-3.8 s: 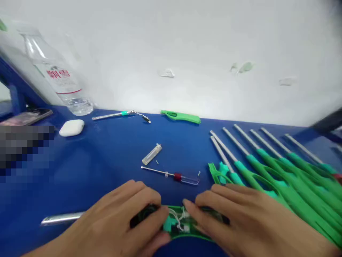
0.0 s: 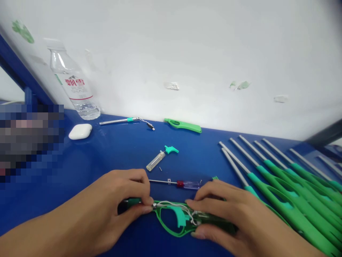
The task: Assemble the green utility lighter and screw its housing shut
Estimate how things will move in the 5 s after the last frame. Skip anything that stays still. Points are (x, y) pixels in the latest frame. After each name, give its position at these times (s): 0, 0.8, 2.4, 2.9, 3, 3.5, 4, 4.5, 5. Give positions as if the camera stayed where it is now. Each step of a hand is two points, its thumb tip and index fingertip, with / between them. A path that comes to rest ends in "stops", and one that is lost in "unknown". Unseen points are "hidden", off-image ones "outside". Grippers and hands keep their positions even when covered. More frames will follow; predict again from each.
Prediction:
green housing cover half: (215, 179) (215, 179) (245, 220) (224, 213) (220, 211) (195, 203) (192, 216) stops
left hand: (150, 196)/(145, 217) (150, 197)/(164, 213) (144, 189)/(155, 185) unknown
right hand: (196, 226)/(187, 217) (192, 228)/(172, 209) (220, 185)/(235, 197) unknown

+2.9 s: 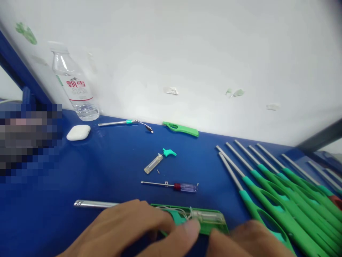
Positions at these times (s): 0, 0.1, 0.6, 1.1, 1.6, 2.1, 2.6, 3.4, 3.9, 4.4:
green utility lighter body with metal nozzle: (171, 214) (171, 214) (171, 214) (169, 222) (170, 221) (170, 219) (167, 218) (177, 192) (171, 207) (171, 215)
green housing cover half: (220, 216) (215, 214) (191, 205) (189, 219) (187, 220) (188, 219) (190, 221) (198, 198) (194, 214) (192, 225)

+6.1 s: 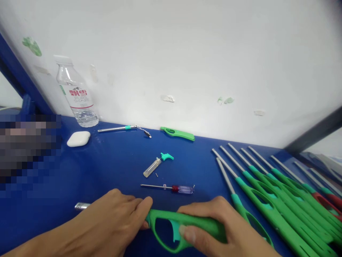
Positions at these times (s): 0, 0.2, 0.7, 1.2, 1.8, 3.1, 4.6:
green utility lighter body with metal nozzle: (165, 226) (169, 213) (167, 204) (173, 218) (166, 202) (160, 188) (158, 211)
green housing cover half: (186, 223) (190, 212) (188, 210) (189, 219) (181, 207) hidden hidden
small screwdriver with purple and red handle: (172, 188) (172, 188) (172, 188) (172, 188) (172, 188) (251, 166) (212, 191)
left hand: (123, 224)/(144, 222) (134, 204)/(147, 212) (146, 193)/(154, 191) (154, 218)/(164, 201) (151, 209)/(165, 184) (124, 199)/(161, 179) (144, 207)/(164, 197)

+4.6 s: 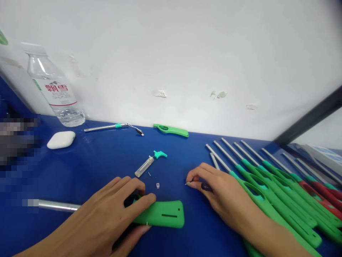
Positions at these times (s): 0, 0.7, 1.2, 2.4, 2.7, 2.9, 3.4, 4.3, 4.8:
green utility lighter body with metal nozzle: (150, 213) (150, 210) (150, 209) (151, 208) (153, 216) (154, 217) stops
small screwdriver with purple and red handle: (206, 187) (210, 206) (211, 212) (213, 207) (211, 205) (210, 209) (209, 207) (212, 210) (214, 213)
small silver screw: (186, 184) (182, 205) (183, 218) (184, 206) (182, 200) (181, 211) (181, 208) (181, 210) (179, 223)
left hand: (135, 210)/(156, 199) (138, 210)/(160, 194) (141, 206)/(159, 196) (141, 208)/(160, 194) (142, 214)/(160, 201) (140, 218)/(160, 203) (141, 218)/(159, 201) (160, 226)/(169, 199) (142, 213)/(162, 204)
right hand: (196, 181)/(188, 185) (193, 199)/(184, 211) (187, 202)/(183, 212) (188, 201)/(189, 211) (184, 197)/(184, 209) (184, 199)/(183, 213) (183, 209)/(185, 215) (183, 204)/(185, 212) (183, 210)/(174, 206)

